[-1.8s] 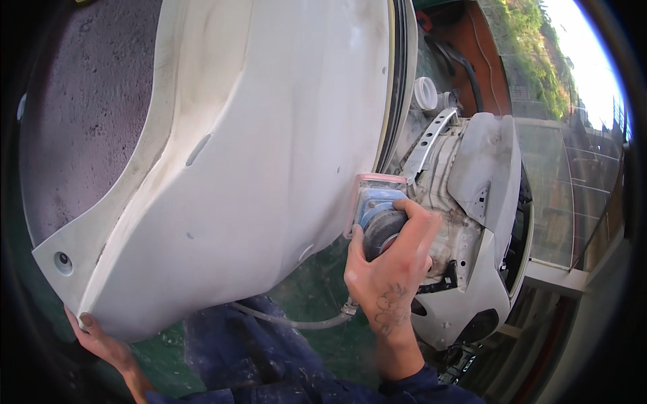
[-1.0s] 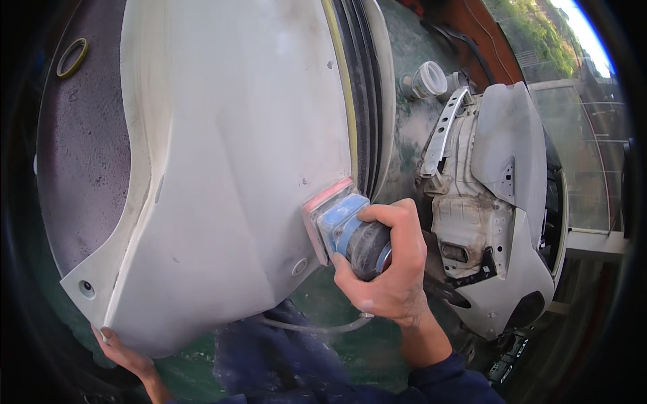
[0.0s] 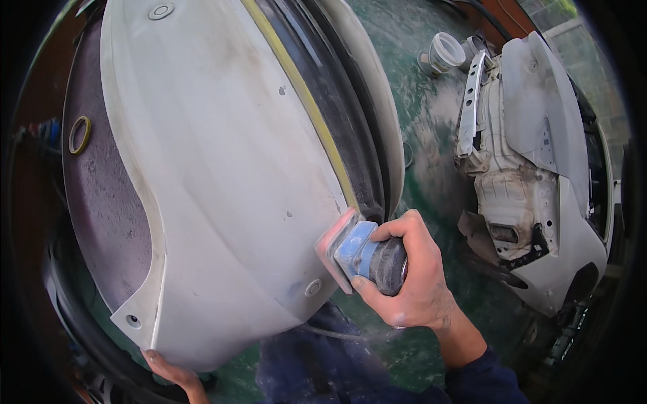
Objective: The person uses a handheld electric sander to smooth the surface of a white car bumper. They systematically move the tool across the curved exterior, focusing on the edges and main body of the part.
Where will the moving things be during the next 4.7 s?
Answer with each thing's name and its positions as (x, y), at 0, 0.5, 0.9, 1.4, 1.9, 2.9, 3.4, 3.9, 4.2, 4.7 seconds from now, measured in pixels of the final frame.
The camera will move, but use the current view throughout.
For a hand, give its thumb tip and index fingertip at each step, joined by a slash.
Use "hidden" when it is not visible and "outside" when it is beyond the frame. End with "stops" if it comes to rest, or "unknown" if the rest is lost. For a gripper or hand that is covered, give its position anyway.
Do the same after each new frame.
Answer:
blue and black handheld sander with pink pad and hose: (362, 254) (276, 93) (340, 207) (361, 277) (354, 275) (353, 226) (360, 219) (356, 184) (358, 200) (355, 239)
left hand: (146, 352)/(145, 332) (147, 351)/(145, 330) (146, 352)/(146, 331) (140, 350)/(143, 328) (141, 350)/(142, 328) (147, 354)/(147, 333) (152, 358)/(150, 336) (157, 363)/(155, 343) stops
right hand: (362, 280)/(379, 234) (287, 106)/(320, 72) (340, 232)/(364, 177) (355, 298)/(377, 270) (345, 300)/(368, 273) (344, 254)/(366, 221) (348, 248)/(373, 203) (356, 208)/(363, 160) (355, 221)/(365, 177) (355, 259)/(362, 221)

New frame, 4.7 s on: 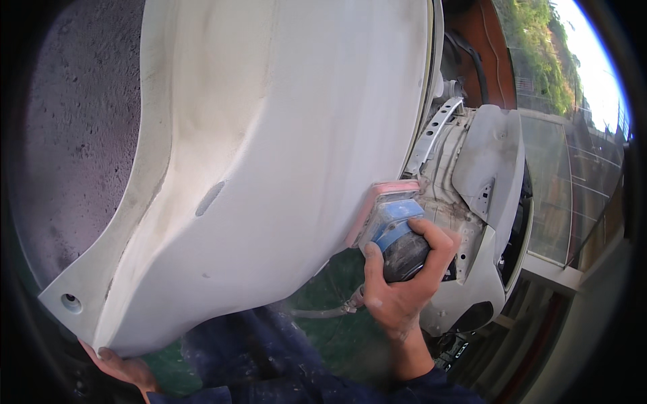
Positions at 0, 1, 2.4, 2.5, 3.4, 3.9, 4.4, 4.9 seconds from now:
blue and black handheld sander with pink pad and hose: (392, 230) (362, 249) (332, 253) (326, 271) (326, 271) (332, 263) (356, 236) (285, 290)
left hand: (95, 352)/(80, 315) (93, 344)/(79, 308) (70, 326)/(63, 290) (70, 329)/(64, 290) (70, 300)/(81, 270) (70, 298)/(82, 268) (70, 295)/(84, 267) (67, 292)/(82, 262)
right hand: (376, 247)/(415, 219) (340, 277)/(385, 238) (316, 273)/(358, 251) (307, 291)/(342, 274) (306, 281)/(341, 274) (313, 269)/(348, 264) (334, 246)/(377, 240) (271, 295)/(300, 286)

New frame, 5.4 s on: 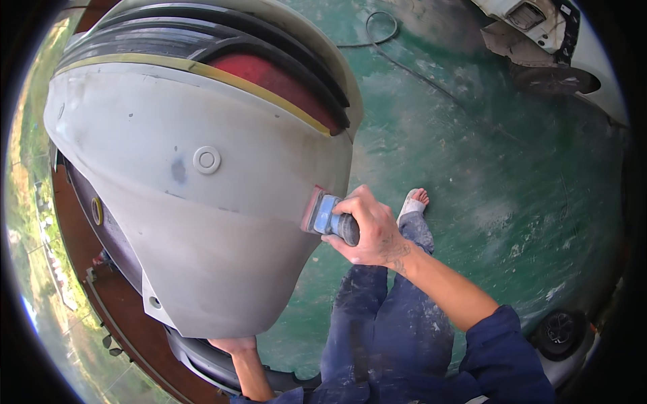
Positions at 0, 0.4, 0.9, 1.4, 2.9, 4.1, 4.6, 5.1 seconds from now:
blue and black handheld sander with pink pad and hose: (329, 215) (281, 184) (280, 202) (330, 192) (343, 158) (349, 159) (347, 158) (353, 161)
right hand: (327, 240)/(337, 211) (290, 216)/(297, 177) (290, 232)/(296, 199) (326, 215)/(340, 187) (337, 179)/(353, 152) (345, 151)/(361, 152) (345, 144)/(360, 149) (351, 150)/(364, 151)

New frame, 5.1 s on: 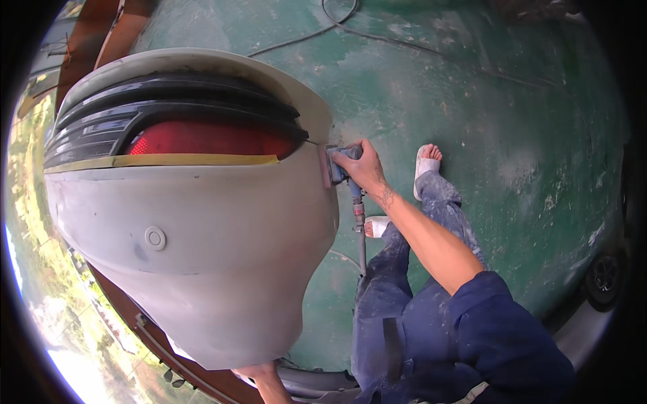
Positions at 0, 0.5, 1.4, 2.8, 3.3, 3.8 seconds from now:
blue and black handheld sander with pink pad and hose: (340, 164) (316, 93) (213, 42) (133, 44) (356, 59) (385, 113)
left hand: (230, 347)/(233, 327) (234, 358)/(234, 337) (249, 354)/(246, 337) (255, 358)/(252, 344) (289, 370)/(293, 361) (440, 225)/(427, 225)
right hand: (332, 153)/(350, 148) (310, 109)/(327, 80) (238, 62)/(210, 42) (135, 47)/(130, 30) (359, 67)/(360, 43) (384, 101)/(396, 88)

